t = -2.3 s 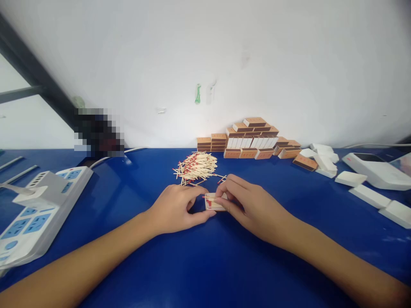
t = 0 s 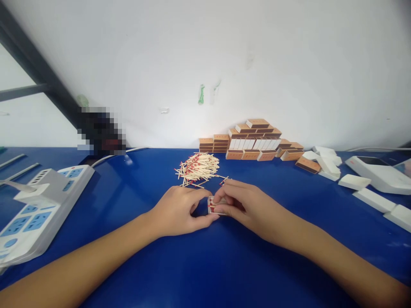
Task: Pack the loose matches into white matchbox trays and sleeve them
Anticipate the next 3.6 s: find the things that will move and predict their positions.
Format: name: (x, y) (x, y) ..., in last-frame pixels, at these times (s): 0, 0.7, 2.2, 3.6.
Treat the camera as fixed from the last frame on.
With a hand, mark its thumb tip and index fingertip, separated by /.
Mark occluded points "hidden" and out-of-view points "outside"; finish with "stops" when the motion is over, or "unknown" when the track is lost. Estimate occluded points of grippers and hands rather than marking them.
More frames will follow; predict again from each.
red-tipped wooden match: hidden (225, 185) (218, 201) hidden
right hand: (217, 205)/(221, 210) (228, 185)/(228, 188) (227, 199)/(231, 204) (228, 184)/(226, 186)

